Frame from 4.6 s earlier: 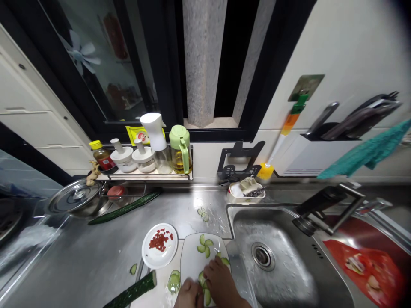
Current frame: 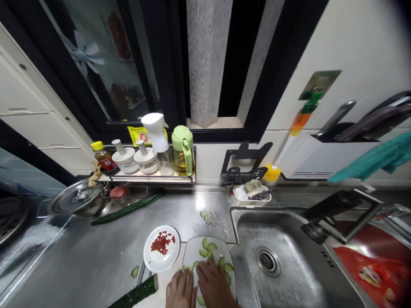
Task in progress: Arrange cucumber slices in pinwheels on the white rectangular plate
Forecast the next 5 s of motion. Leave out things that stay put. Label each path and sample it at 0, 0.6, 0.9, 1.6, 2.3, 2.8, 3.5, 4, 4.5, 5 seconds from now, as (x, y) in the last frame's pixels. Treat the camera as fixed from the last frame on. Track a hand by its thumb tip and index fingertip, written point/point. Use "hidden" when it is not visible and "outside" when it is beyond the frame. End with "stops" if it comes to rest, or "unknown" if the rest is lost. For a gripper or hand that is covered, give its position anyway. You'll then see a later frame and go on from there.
cucumber half-slice: hidden hidden hidden hidden (178, 285) (185, 289) (191, 261) (192, 258) stops
cucumber half-slice: hidden hidden hidden hidden hidden (189, 290) (194, 280) stops
left hand: (189, 284)/(192, 273) (188, 282)/(191, 269) (172, 285)/(173, 275) (172, 284)/(173, 278) (175, 286)/(176, 290) (183, 282)/(186, 291) (188, 261)/(190, 263) (187, 256)/(189, 262) stops
right hand: (199, 276)/(196, 267) (200, 275)/(197, 266) (203, 281)/(200, 272) (202, 298)/(200, 287) (198, 300)/(192, 287) (193, 291)/(192, 294) (202, 281)/(195, 280) (203, 275)/(195, 276) stops

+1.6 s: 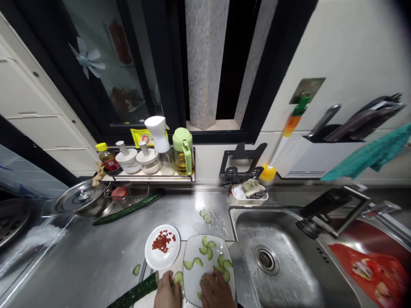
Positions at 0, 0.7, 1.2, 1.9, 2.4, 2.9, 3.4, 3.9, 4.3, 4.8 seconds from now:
cucumber half-slice: hidden (179, 282) (186, 285) (191, 259) stops
cucumber half-slice: hidden hidden (189, 285) (194, 277) (194, 274) stops
left hand: (173, 281)/(174, 275) (176, 282)/(177, 287) (184, 277)/(186, 286) (188, 258)/(190, 260) (187, 253)/(190, 259) (187, 255)/(190, 257) (186, 253)/(190, 258) (161, 252)/(163, 256) (162, 250)/(164, 256) (162, 254)/(163, 260)
right hand: (202, 294)/(200, 283) (199, 295)/(192, 283) (193, 286)/(192, 290) (202, 277)/(195, 277) (203, 272)/(195, 272) (203, 272)/(195, 272) (202, 272)/(195, 273) (209, 284)/(206, 287) (208, 288)/(207, 289) (208, 289)/(206, 289)

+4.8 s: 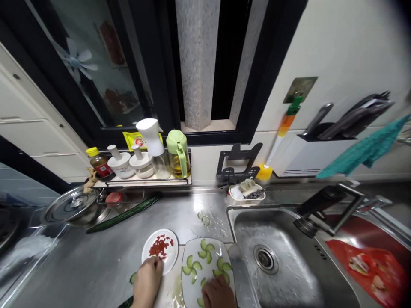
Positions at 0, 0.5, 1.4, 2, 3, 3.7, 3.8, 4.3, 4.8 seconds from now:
small red chili piece: hidden (163, 262) (192, 269) stops
small red chili piece: hidden hidden hidden hidden (158, 256) (205, 252) stops
left hand: (160, 260)/(161, 266) (161, 265)/(163, 274) (189, 270)/(192, 275) (187, 271)/(190, 274) (159, 259)/(160, 263) (201, 253)/(205, 257) (203, 253)/(207, 256) stops
right hand: (208, 293)/(205, 294) (208, 294)/(204, 293) (200, 277)/(193, 270) (200, 278)/(193, 270) (207, 292)/(200, 283) (217, 270)/(209, 264) (216, 268)/(208, 259) (214, 263)/(206, 251) (213, 262)/(205, 251)

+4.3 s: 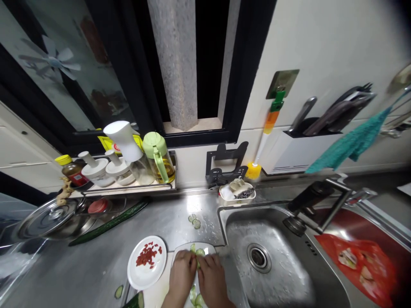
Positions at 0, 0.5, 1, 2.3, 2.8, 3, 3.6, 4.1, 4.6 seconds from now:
small red chili piece: hidden hidden hidden (191, 275) (213, 279) stops
left hand: (192, 257)/(196, 261) (192, 257)/(197, 259) (160, 268)/(163, 265) (186, 276)/(191, 279) (208, 277)/(211, 284) (208, 277)/(212, 285) (207, 277)/(211, 285) (206, 278)/(209, 287) (187, 276)/(191, 278)
right hand: (203, 269)/(195, 256) (202, 268)/(194, 256) (207, 273)/(199, 264) (222, 298)/(214, 291) (222, 287)/(214, 282) (220, 285)/(213, 278) (219, 283)/(211, 280) (221, 282)/(213, 276) (221, 286)/(213, 279)

